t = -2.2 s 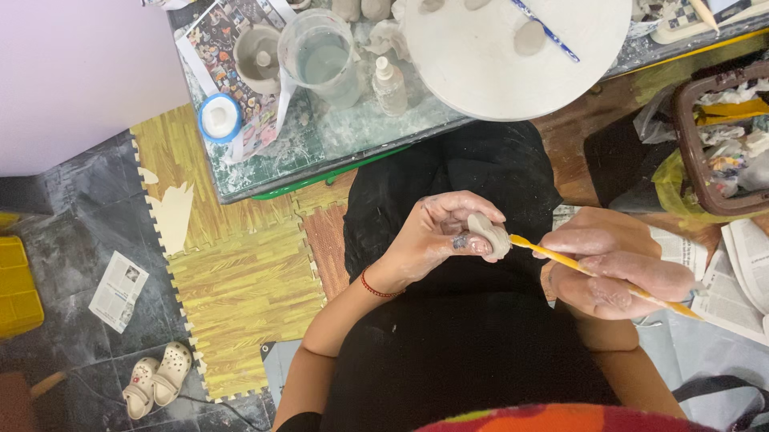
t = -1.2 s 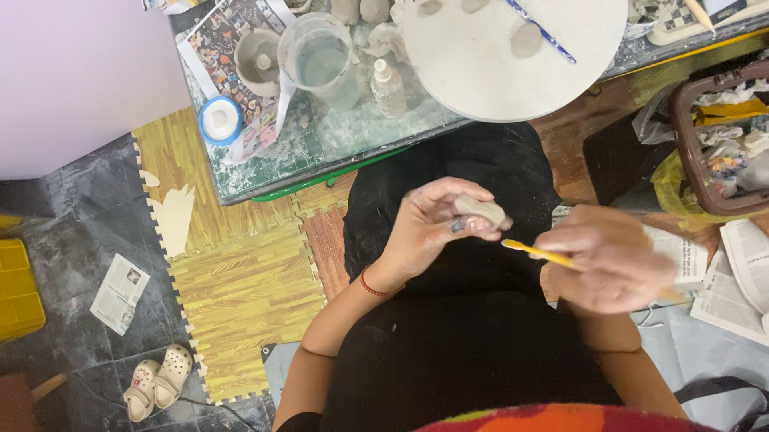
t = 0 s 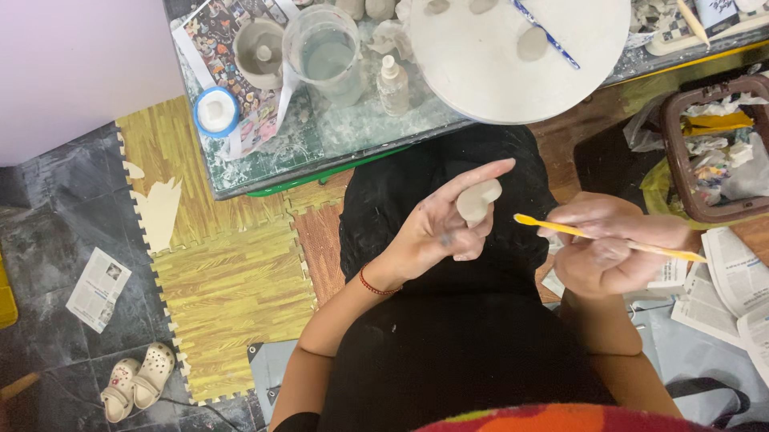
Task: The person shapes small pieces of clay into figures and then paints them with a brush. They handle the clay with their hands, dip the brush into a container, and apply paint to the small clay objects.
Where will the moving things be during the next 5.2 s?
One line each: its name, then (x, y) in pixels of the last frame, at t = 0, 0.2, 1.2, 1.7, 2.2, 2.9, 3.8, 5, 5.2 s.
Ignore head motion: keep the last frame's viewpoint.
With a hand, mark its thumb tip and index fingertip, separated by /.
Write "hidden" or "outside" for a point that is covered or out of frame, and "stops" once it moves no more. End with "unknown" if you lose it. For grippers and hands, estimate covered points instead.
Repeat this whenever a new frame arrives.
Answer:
heart-shaped gray clay piece: (477, 199) (464, 193) (480, 218) (481, 221) (476, 220) (477, 223) (470, 227) (471, 231) (475, 232)
yellow plastic sculpting tool: (609, 239) (621, 243) (554, 240) (564, 235) (595, 242) (589, 232) (581, 233) (576, 216) (588, 264)
left hand: (478, 231)/(497, 173) (477, 209)/(505, 184) (483, 225)/(497, 193) (486, 231)/(500, 197) (484, 229)/(495, 197) (488, 234)/(496, 203) (483, 233)/(491, 207) (486, 238)/(488, 218) (489, 240)/(491, 217)
right hand: (554, 234)/(544, 243) (607, 227)/(608, 212) (537, 236)/(533, 228) (551, 234)/(561, 210) (560, 234)/(553, 218) (575, 223)/(574, 213) (572, 219)/(570, 210) (595, 204)/(577, 199) (511, 295)/(507, 243)

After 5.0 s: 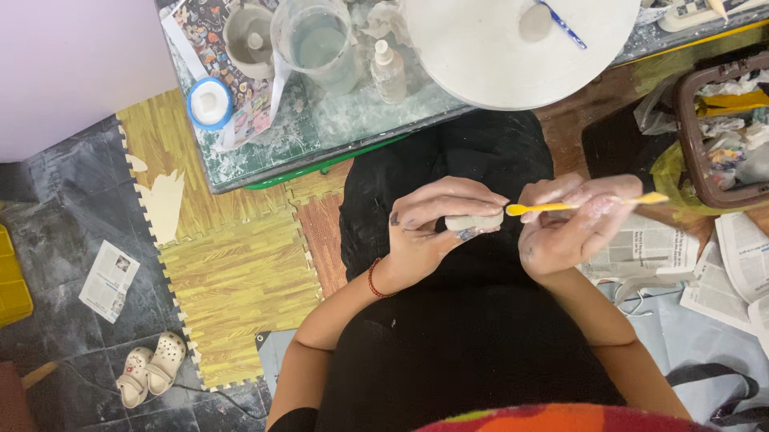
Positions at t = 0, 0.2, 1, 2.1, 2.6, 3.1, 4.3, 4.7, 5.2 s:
yellow plastic sculpting tool: (586, 204) (598, 255) (601, 211) (593, 238) (577, 228) (568, 257) (574, 245) (590, 219) (589, 226)
left hand: (489, 228)/(492, 207) (492, 230)/(495, 206) (487, 225)/(487, 203) (474, 228)/(473, 208) (470, 234)/(451, 209) (474, 233)/(455, 209) (473, 240)/(461, 215) (468, 240)/(458, 210) (477, 241)/(471, 215)
right hand: (606, 191)/(587, 185) (516, 288)/(512, 234) (610, 217)/(595, 195) (620, 238)/(600, 219) (580, 233)/(574, 220) (552, 259)/(566, 246) (593, 253)/(576, 231) (588, 211)/(584, 199) (600, 224)/(599, 197)

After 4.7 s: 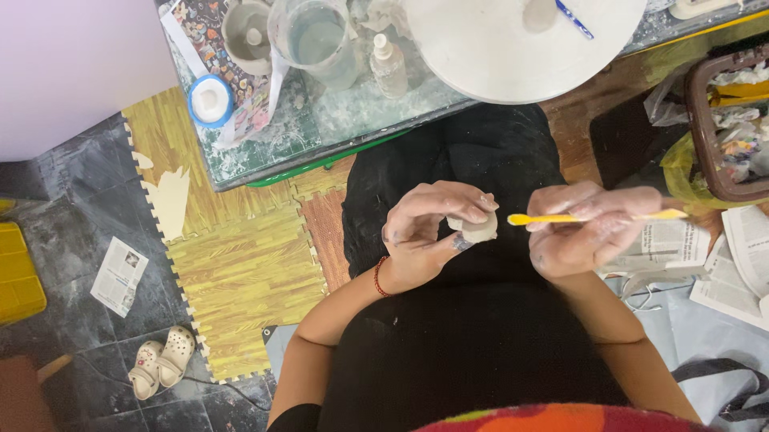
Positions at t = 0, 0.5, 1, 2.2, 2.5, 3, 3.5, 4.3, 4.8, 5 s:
yellow plastic sculpting tool: (597, 217) (596, 224) (592, 234) (574, 245) (555, 269) (569, 267) (570, 253) (591, 248) (590, 231) (562, 243)
left hand: (471, 240)/(460, 210) (480, 241)/(474, 214) (471, 231)/(461, 202) (476, 230)/(456, 201) (476, 227)/(457, 199) (473, 226)/(458, 200) (473, 222)/(458, 200) (470, 227)/(441, 190) (472, 225)/(450, 193) (470, 226)/(455, 197)
right hand: (595, 209)/(591, 196) (609, 223)/(607, 194) (613, 234)/(600, 220) (568, 235)/(577, 227) (528, 253)/(557, 259) (501, 230)/(531, 247) (548, 228)/(561, 232) (593, 245)/(601, 242) (590, 223)/(589, 213) (558, 234)/(554, 224)

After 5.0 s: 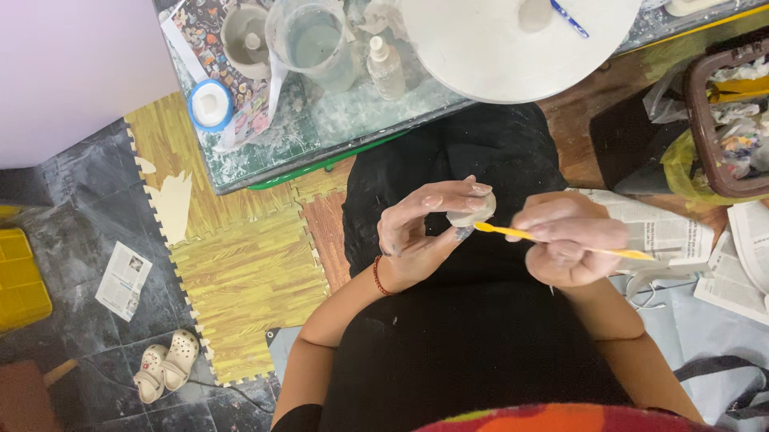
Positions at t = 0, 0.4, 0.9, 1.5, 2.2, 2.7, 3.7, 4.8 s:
heart-shaped gray clay piece: (475, 212) (477, 212) (475, 211) (474, 212) (465, 217) (480, 197) (492, 199) (482, 213)
yellow plastic sculpting tool: (564, 241) (577, 239) (568, 246) (556, 247) (587, 218) (557, 176) (560, 178) (564, 235)
left hand: (471, 225)/(456, 196) (472, 228)/(437, 190) (472, 225)/(445, 190) (472, 229)/(430, 191) (466, 233)/(411, 184) (472, 193)/(472, 129) (492, 217)/(490, 180) (482, 222)/(482, 206)
right hand: (559, 233)/(555, 222) (575, 241)/(572, 228) (563, 230)/(564, 217) (542, 244)/(545, 230) (598, 221)/(589, 198) (482, 246)/(536, 212) (481, 210)/(545, 203) (555, 239)/(557, 227)

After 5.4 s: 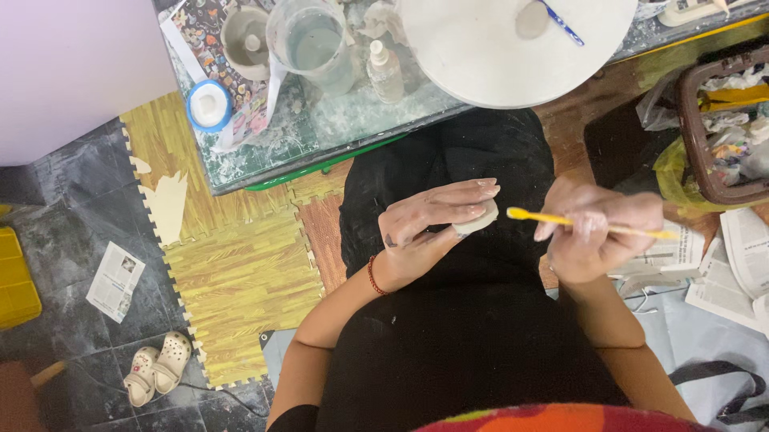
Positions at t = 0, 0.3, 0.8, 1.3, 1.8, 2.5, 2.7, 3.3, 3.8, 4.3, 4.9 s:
heart-shaped gray clay piece: (478, 217) (479, 216) (481, 213) (483, 213) (484, 216) (466, 214) (469, 203) (474, 170) (499, 28) (504, 1) (504, 1)
yellow plastic sculpting tool: (590, 224) (571, 237) (563, 245) (572, 246) (596, 225) (597, 211) (591, 210) (660, 157) (628, 58) (640, 11) outside
left hand: (478, 229)/(478, 213) (479, 226)/(479, 210) (484, 225)/(483, 209) (486, 225)/(483, 209) (487, 227)/(487, 211) (471, 225)/(463, 204) (475, 216)/(473, 186) (482, 190)/(478, 145) (504, 39)/outside outside outside
right hand: (589, 223)/(596, 209) (562, 234)/(568, 221) (543, 236)/(553, 228) (563, 245)/(555, 236) (594, 213)/(597, 205) (593, 215)/(595, 197) (586, 216)/(590, 198) (662, 138)/(660, 148) (631, 55)/(646, 57) (640, 10)/(643, 3) outside

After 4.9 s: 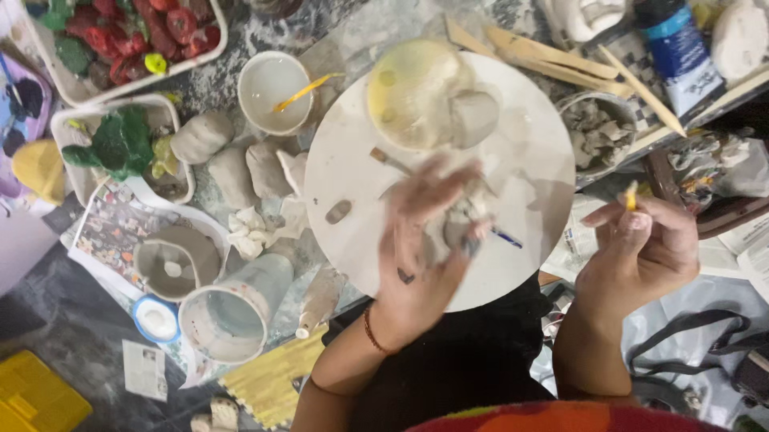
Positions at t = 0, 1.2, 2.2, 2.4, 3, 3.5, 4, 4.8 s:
yellow plastic sculpting tool: (631, 205) (662, 261) (659, 268) (653, 269) (661, 268) (665, 260) (657, 241) (641, 248)
crumpled clay-stained wad: (475, 196) (580, 234) (615, 247) (610, 248) (608, 245) (584, 241) (521, 221) (516, 195)
left hand: (485, 223)/(452, 189) (622, 247)/(617, 235) (634, 260)/(648, 239) (631, 260)/(646, 240) (625, 257)/(639, 237) (611, 252)/(614, 242) (542, 236)/(546, 198) (515, 220)/(524, 157)
right hand: (639, 207)/(631, 205) (665, 272)/(667, 258) (657, 268)/(682, 271) (654, 268)/(679, 266) (655, 270)/(686, 268) (665, 258)/(695, 267) (677, 245)/(682, 247) (660, 247)/(639, 247)

